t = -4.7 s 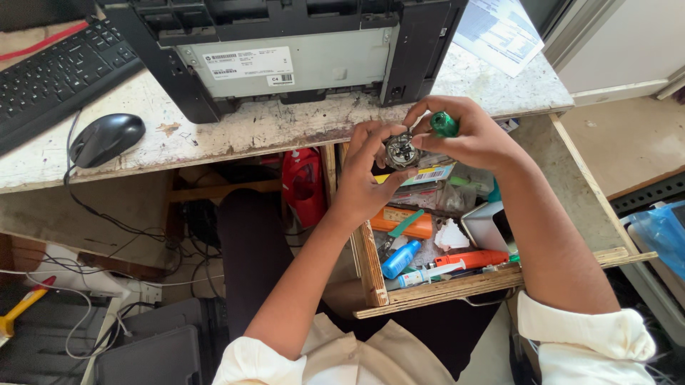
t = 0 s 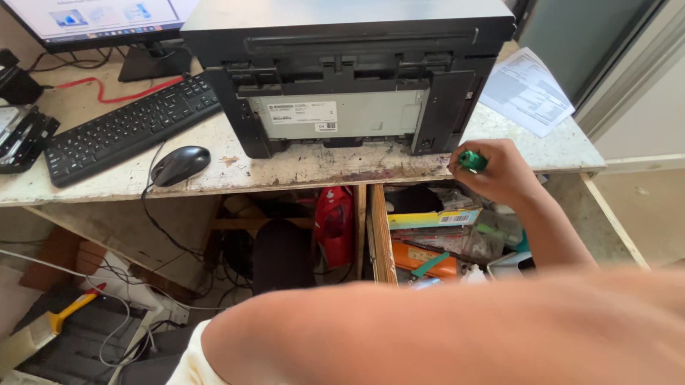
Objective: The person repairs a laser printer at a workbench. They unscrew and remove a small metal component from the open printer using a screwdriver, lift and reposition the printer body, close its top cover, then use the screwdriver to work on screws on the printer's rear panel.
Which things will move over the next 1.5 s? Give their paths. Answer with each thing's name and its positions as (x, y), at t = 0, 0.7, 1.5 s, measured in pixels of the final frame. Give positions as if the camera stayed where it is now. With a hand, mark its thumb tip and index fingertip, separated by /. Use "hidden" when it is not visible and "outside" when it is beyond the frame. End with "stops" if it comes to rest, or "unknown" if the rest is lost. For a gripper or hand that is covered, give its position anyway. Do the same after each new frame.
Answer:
green-handled screwdriver: (471, 161) (459, 153) (504, 124)
left hand: outside (443, 134)/(447, 135) (422, 129)/(430, 132)
right hand: (458, 170)/(454, 162) (446, 153)/(449, 142) (481, 129)/(489, 106)

